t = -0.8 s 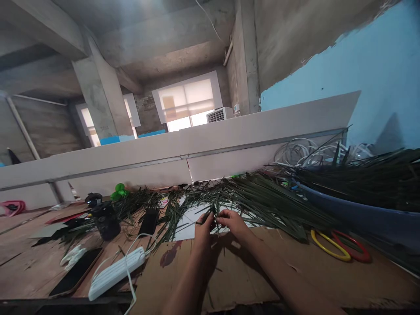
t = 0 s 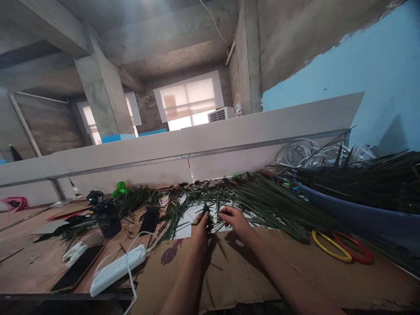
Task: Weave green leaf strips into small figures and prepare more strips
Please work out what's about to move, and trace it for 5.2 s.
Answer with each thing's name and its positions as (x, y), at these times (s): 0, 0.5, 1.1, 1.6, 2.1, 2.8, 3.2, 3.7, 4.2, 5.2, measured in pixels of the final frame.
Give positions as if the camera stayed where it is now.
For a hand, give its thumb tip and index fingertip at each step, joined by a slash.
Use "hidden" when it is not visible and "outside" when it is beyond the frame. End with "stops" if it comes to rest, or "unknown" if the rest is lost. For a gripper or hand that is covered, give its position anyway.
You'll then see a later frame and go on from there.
right hand: (218, 214)/(219, 216) (212, 225)/(216, 227) (218, 227)/(218, 228) (218, 224)/(219, 225) (216, 220)/(216, 220) (217, 221)/(219, 225) (217, 223)/(219, 223) (217, 224)/(217, 225) (218, 217)/(217, 220) (218, 213)/(216, 215)

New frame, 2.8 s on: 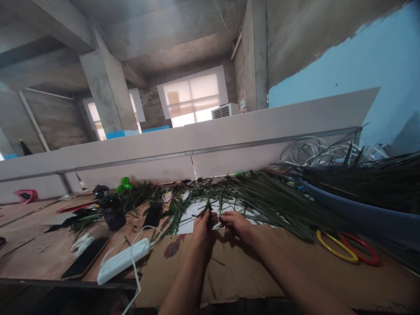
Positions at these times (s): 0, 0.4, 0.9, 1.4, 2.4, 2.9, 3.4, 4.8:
small woven green leaf figure: (209, 212) (209, 212) (209, 212) (207, 211) (210, 211) (218, 213) (221, 212) (228, 212)
left hand: (211, 210)/(210, 214) (211, 210)/(209, 214) (211, 210)/(210, 214) (210, 210)/(209, 212) (212, 210)/(210, 212) (221, 214)/(218, 213) (225, 216)/(220, 210) (224, 219)/(219, 221)
right hand: (220, 218)/(222, 221) (219, 219)/(221, 220) (220, 221)/(220, 221) (221, 214)/(220, 217) (221, 210)/(219, 212) (217, 212)/(219, 213) (223, 208)/(225, 209) (226, 205)/(229, 207)

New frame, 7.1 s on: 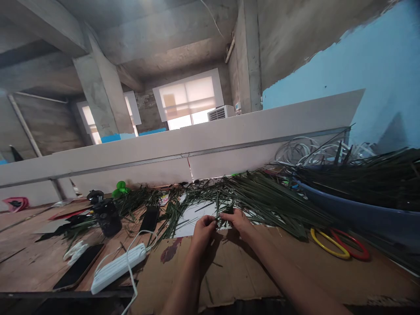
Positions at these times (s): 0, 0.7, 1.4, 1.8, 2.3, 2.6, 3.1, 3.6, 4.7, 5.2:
small woven green leaf figure: (226, 214) (226, 214) (226, 214) (225, 214) (222, 214) (220, 215) (215, 217) (210, 217) stops
left hand: (219, 221)/(216, 223) (216, 222)/(217, 222) (219, 221)/(217, 224) (218, 222)/(216, 225) (217, 219)/(215, 223) (210, 213)/(214, 216) (214, 216)/(214, 217) (209, 214)/(208, 216) (207, 212)/(210, 207) (208, 213)/(207, 212)
right hand: (220, 214)/(225, 217) (220, 213)/(222, 215) (219, 214)/(222, 216) (218, 215)/(222, 215) (220, 209)/(222, 214) (219, 210)/(220, 215) (213, 220)/(214, 224) (214, 222)/(218, 224) (215, 225)/(219, 226) (218, 226)/(220, 226)

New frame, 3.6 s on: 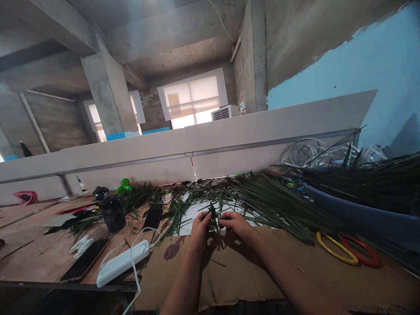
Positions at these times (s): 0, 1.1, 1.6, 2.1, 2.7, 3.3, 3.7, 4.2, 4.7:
small woven green leaf figure: (213, 216) (212, 216) (212, 217) (212, 216) (210, 216) (208, 214) (205, 212) stops
left hand: (213, 213)/(211, 216) (210, 211)/(213, 206) (211, 212)/(211, 211) (211, 212)/(210, 211) (211, 211)/(209, 211) (210, 211)/(207, 210) stops
right hand: (217, 222)/(221, 223) (218, 224)/(222, 226) (221, 225)/(223, 226) (221, 225)/(224, 225) (218, 223)/(223, 225) (220, 217)/(222, 221) (222, 210)/(224, 211) (221, 219)/(222, 217) (229, 215)/(225, 210)

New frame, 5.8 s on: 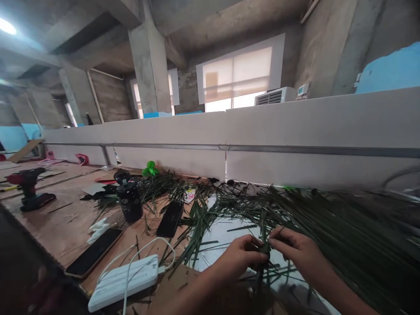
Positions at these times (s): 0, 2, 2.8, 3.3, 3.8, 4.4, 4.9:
small woven green leaf figure: (264, 250) (257, 252) (252, 218) (252, 225) (250, 223) (253, 225) (255, 227)
short green leaf strip: hidden (214, 198) (282, 207) (270, 227) (262, 236) (265, 230) (263, 233)
left hand: (270, 261)/(264, 250) (263, 258)/(256, 253) (260, 220)/(250, 216) (259, 228)/(248, 223) (255, 226)/(245, 222) (261, 230)/(251, 225) (262, 232)/(254, 226)
right hand: (268, 239)/(270, 246) (215, 190)/(217, 194) (281, 207)/(276, 214) (265, 228)/(262, 222) (262, 239)/(257, 236) (267, 231)/(259, 229) (266, 233)/(260, 233)

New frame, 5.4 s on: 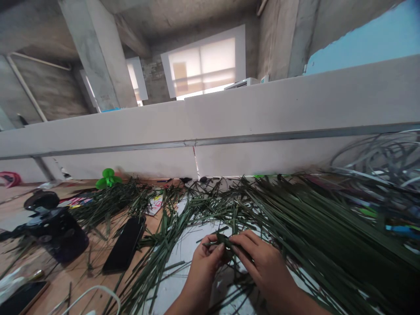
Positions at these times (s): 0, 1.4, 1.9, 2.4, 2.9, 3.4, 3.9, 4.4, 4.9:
right hand: (236, 246)/(228, 245) (237, 248)/(229, 251) (237, 247)/(229, 248) (237, 247)/(231, 245) (237, 246)/(237, 250) (236, 247)/(237, 255) (237, 245)/(230, 243) (236, 244)/(234, 248) (234, 248)/(233, 250)

